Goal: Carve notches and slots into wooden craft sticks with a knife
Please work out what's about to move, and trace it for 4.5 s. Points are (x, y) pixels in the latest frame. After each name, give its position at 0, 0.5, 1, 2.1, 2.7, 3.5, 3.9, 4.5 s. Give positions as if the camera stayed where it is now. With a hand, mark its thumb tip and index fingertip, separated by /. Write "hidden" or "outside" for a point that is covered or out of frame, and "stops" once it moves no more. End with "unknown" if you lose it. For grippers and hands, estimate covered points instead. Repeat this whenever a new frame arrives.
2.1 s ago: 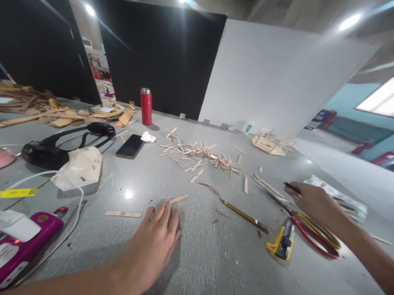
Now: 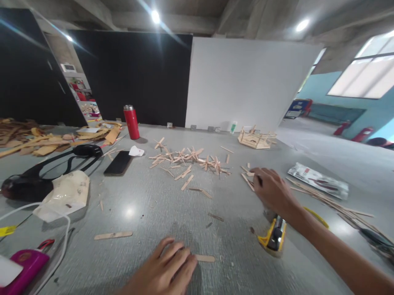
flat wooden craft stick: (202, 258) (194, 256) stops
black pen: (260, 181) (242, 256) (230, 244) (234, 254) (234, 256) (230, 250) stops
left hand: (182, 266)/(195, 259) (184, 283)/(191, 269) (184, 285)/(191, 266) (185, 287)/(191, 268) (186, 289)/(191, 268) outside/(191, 281) (182, 293)/(190, 271) (182, 294)/(191, 270)
right hand: (246, 181)/(248, 174) (201, 248)/(209, 261) (194, 245)/(207, 262) (195, 244)/(214, 262) (196, 242)/(215, 260) (192, 243)/(208, 266) (191, 242)/(209, 264) (192, 244)/(211, 262)

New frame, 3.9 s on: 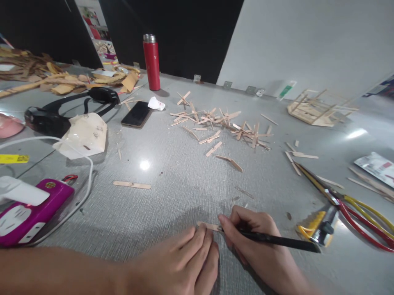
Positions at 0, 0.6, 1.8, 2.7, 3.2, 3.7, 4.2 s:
flat wooden craft stick: (213, 227) (215, 228) (216, 229) (217, 228) (217, 228) (222, 233) (216, 219)
black pen: (271, 239) (272, 242) (272, 240) (275, 241) (275, 241) (292, 238) (298, 246)
left hand: (206, 264)/(215, 245) (203, 262)/(215, 242) (205, 258)/(215, 239) (204, 256)/(215, 237) (205, 256)/(216, 238) (204, 251)/(219, 243) (200, 236)/(212, 230)
right hand: (219, 216)/(238, 243) (219, 218)/(240, 242) (220, 217)/(242, 240) (225, 217)/(249, 238) (226, 215)/(249, 237) (233, 210)/(248, 240) (235, 213)/(251, 241)

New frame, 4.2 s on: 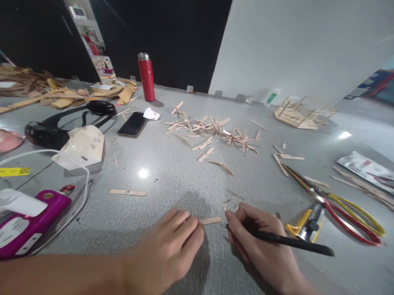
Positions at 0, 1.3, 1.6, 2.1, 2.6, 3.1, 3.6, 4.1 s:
flat wooden craft stick: (207, 221) (208, 229) stops
black pen: (278, 240) (257, 236) (256, 236) (256, 236) (255, 234) (256, 236) (258, 235) (259, 234)
left hand: (192, 237)/(203, 231) (198, 263)/(207, 243) (199, 262)/(208, 243) (199, 262)/(209, 243) (199, 263)/(209, 242) (198, 259)/(208, 240) stops
right hand: (223, 214)/(239, 239) (211, 217)/(230, 240) (211, 217)/(229, 240) (210, 218)/(231, 242) (211, 216)/(230, 240) (213, 217)/(234, 238) (217, 217)/(237, 235) (219, 217)/(238, 240)

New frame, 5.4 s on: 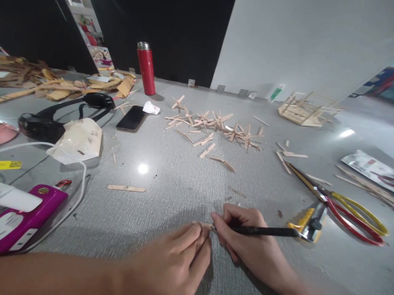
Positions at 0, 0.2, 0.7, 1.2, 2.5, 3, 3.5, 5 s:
flat wooden craft stick: (209, 226) (209, 226) (210, 226) (210, 226) (210, 227) (214, 219) (216, 227) (221, 238)
black pen: (257, 231) (257, 231) (259, 233) (259, 233) (264, 232) (301, 233) (289, 235) (267, 233)
left hand: (199, 257)/(210, 239) (200, 258)/(210, 239) (200, 256)/(210, 238) (199, 255)/(210, 237) (200, 257)/(210, 238) (195, 254)/(215, 231) (210, 273)/(226, 230) (207, 269)/(234, 253)
right hand: (212, 213)/(228, 238) (212, 214)/(230, 239) (215, 215)/(234, 239) (216, 215)/(237, 241) (218, 215)/(235, 242) (237, 206)/(252, 229) (233, 207)/(244, 229) (219, 215)/(233, 240)

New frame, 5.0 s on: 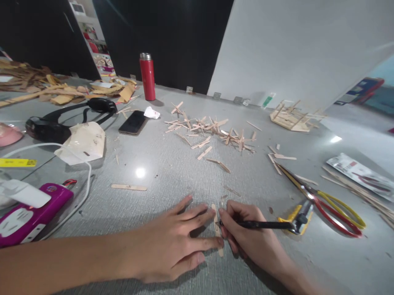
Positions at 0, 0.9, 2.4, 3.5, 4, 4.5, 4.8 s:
flat wooden craft stick: (217, 229) (217, 229) (217, 229) (210, 222) (209, 222) stops
black pen: (257, 225) (256, 223) (254, 222) (334, 219) (333, 215) (332, 212) (332, 210)
slim gold craft knife: (294, 180) (294, 180) (294, 180) (294, 180) (298, 182) (293, 176) (282, 185)
left hand: (205, 257)/(229, 243) (205, 256)/(227, 242) (203, 255)/(226, 243) (190, 241)/(220, 234) (194, 234)/(214, 229) (196, 232)/(215, 225) (195, 233)/(214, 225)
right hand: (216, 211)/(228, 233) (215, 210)/(230, 234) (216, 212)/(237, 234) (320, 186)/(322, 177) (289, 188)/(291, 180) (292, 182)/(292, 193) (282, 186)/(279, 202)

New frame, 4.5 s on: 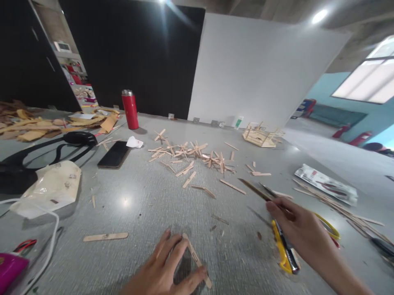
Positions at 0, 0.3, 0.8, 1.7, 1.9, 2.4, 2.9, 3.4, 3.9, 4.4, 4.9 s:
slim gold craft knife: (265, 197) (257, 209) (249, 215) (237, 260) (234, 259) (232, 258) (231, 265) (230, 270) (235, 269) (229, 282) (234, 282)
left hand: (185, 278)/(204, 265) (185, 280)/(203, 265) (185, 283)/(203, 266) outside/(208, 264) outside/(208, 263) outside/(208, 254) outside/(207, 258) outside/(205, 255) outside/(205, 255) (188, 291)/(194, 246) (185, 289)/(193, 245)
right hand: (266, 202)/(269, 212) (257, 210)/(259, 226) (249, 216)/(245, 217) (202, 247)/(202, 258) (200, 247)/(209, 264) (199, 239)/(214, 260) (199, 246)/(213, 262) (199, 249)/(211, 267) (201, 247)/(215, 266) (201, 261)/(205, 278) (202, 259)/(215, 279)

